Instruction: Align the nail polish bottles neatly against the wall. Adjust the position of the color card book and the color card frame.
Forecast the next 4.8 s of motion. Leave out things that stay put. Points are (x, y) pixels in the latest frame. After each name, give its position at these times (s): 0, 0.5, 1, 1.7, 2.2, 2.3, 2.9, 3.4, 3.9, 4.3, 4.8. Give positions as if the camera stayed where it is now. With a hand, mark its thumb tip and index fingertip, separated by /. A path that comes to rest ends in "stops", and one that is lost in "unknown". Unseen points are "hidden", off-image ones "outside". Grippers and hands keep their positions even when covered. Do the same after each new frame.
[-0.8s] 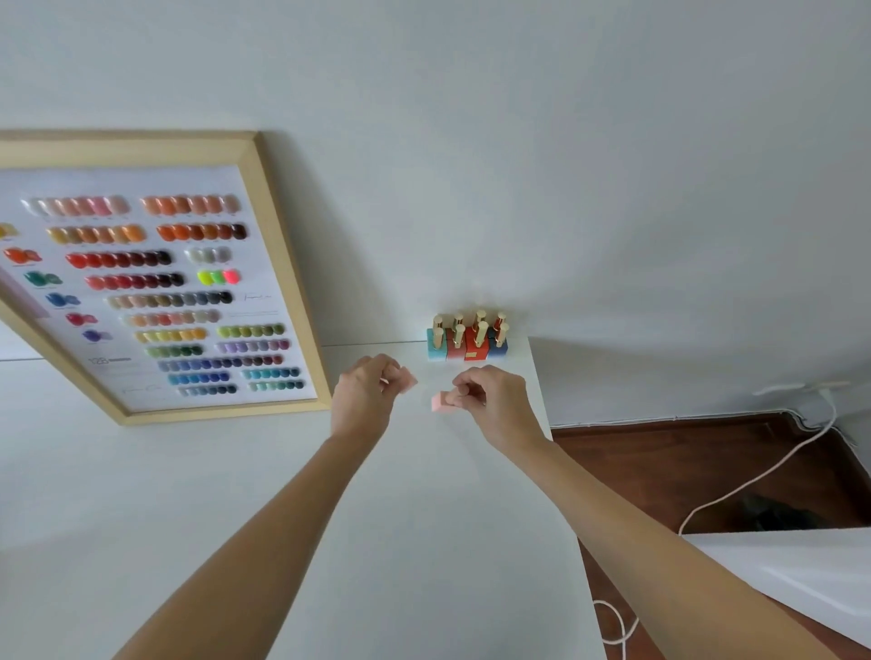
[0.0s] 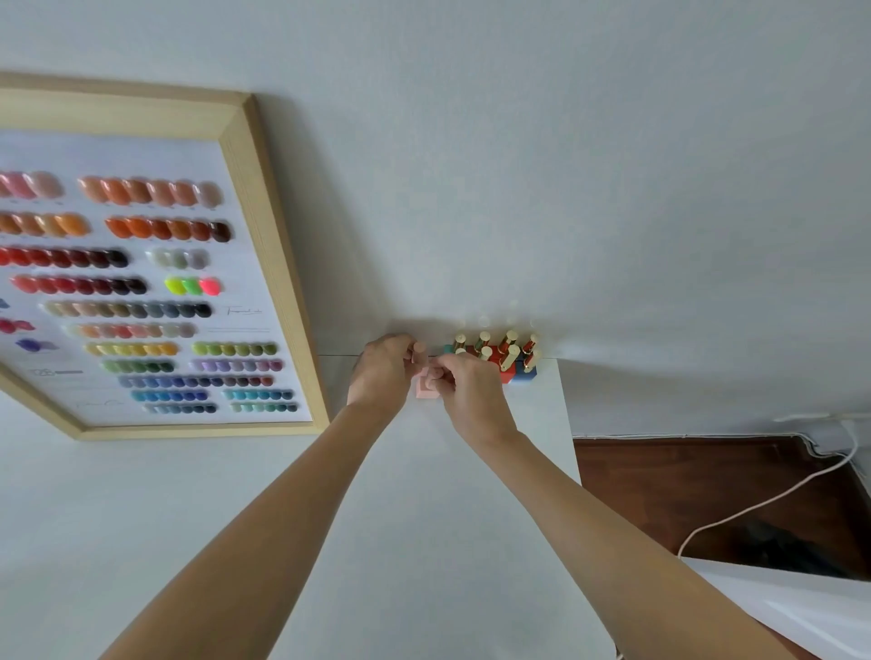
pink nail polish bottle: (415, 361) (418, 359) (434, 347) (438, 345) (445, 346) stops
pink nail polish bottle: (427, 382) (432, 374) (433, 366) (437, 367) stops
left hand: (407, 360)/(418, 362) (426, 387)/(413, 376) (429, 370)/(432, 372) (434, 389)/(417, 368) (423, 461)/(396, 412) (379, 490)/(353, 431) outside unknown
right hand: (440, 373)/(434, 374) (498, 388)/(511, 364) (531, 382)/(523, 373) (541, 396)/(543, 388) (503, 445)/(499, 422) (477, 460)/(471, 437) outside outside outside outside outside

